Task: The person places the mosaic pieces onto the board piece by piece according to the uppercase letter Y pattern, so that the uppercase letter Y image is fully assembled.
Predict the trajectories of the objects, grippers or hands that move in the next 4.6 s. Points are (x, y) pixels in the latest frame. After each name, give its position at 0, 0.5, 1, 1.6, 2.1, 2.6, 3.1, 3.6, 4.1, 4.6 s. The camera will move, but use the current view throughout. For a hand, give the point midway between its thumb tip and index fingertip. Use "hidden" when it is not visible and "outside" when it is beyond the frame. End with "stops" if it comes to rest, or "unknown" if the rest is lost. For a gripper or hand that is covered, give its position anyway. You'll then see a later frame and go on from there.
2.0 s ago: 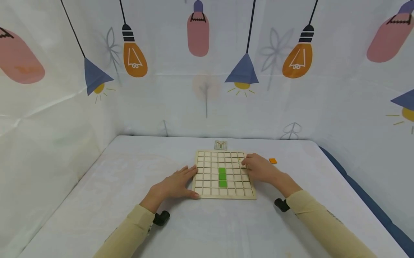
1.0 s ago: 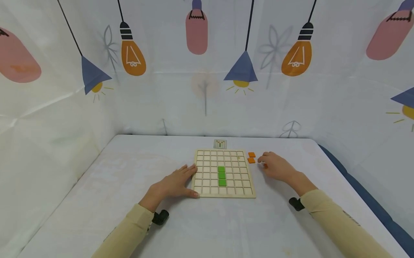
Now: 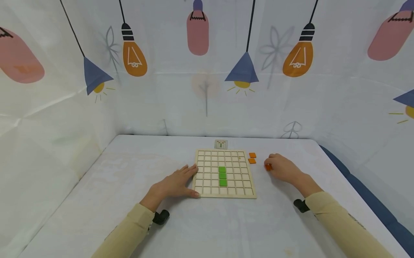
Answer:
orange square mosaic tile: (268, 166) (268, 167) (267, 167) (264, 168) (258, 167) (252, 167) (242, 165) (235, 163) (227, 162) (220, 160)
right hand: (271, 171) (270, 171) (269, 172) (265, 171) (259, 170) (252, 171) (243, 168) (236, 166) (227, 164) (218, 162)

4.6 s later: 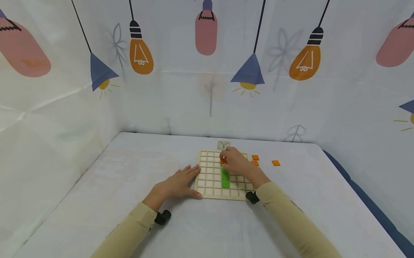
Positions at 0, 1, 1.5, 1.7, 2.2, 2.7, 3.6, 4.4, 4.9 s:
orange square mosaic tile: (224, 161) (218, 158) (215, 158) (214, 159) stops
right hand: (222, 163) (217, 160) (214, 161) (213, 161) (211, 160) (211, 160) (212, 161) (217, 162) (225, 163)

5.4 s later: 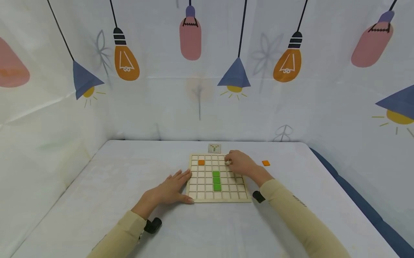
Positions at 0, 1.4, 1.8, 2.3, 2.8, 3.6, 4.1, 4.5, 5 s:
orange square mosaic tile: hidden (245, 163) (245, 164) (245, 164) (245, 165) (245, 164) (243, 162) (238, 163) (233, 163)
right hand: (229, 164) (247, 165) (247, 166) (247, 167) (246, 168) (247, 167) (243, 164) (240, 164) (234, 166)

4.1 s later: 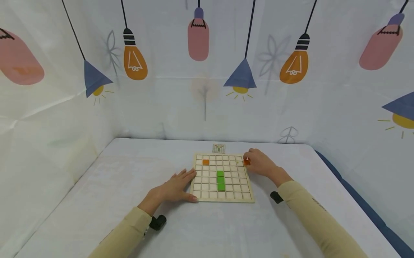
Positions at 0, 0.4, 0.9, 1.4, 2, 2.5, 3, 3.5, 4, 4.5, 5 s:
orange square mosaic tile: (247, 162) (242, 163) (238, 163) (233, 165) (226, 165) (223, 166) (217, 166) (215, 167) stops
right hand: (248, 165) (244, 165) (239, 166) (232, 168) (226, 168) (222, 168) (217, 169) stops

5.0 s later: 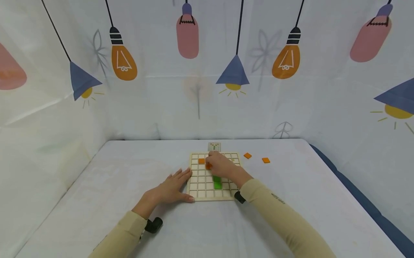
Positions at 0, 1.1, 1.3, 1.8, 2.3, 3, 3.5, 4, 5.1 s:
right hand: (210, 169) (215, 169) (217, 168) (225, 168) (232, 165) (242, 161) (246, 158) (249, 158) (250, 162)

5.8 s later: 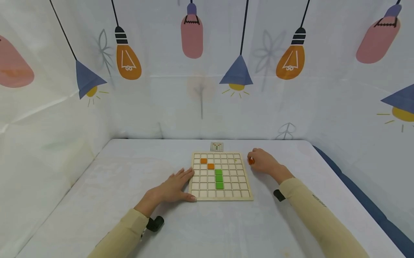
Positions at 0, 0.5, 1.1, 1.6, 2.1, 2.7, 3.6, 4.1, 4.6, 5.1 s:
orange square mosaic tile: (251, 161) (248, 162) (241, 163) (235, 163) (230, 163) (226, 164) stops
right hand: (253, 165) (249, 165) (241, 166) (234, 166) (229, 166) (227, 167) (225, 167) (227, 168) (232, 170) (241, 166)

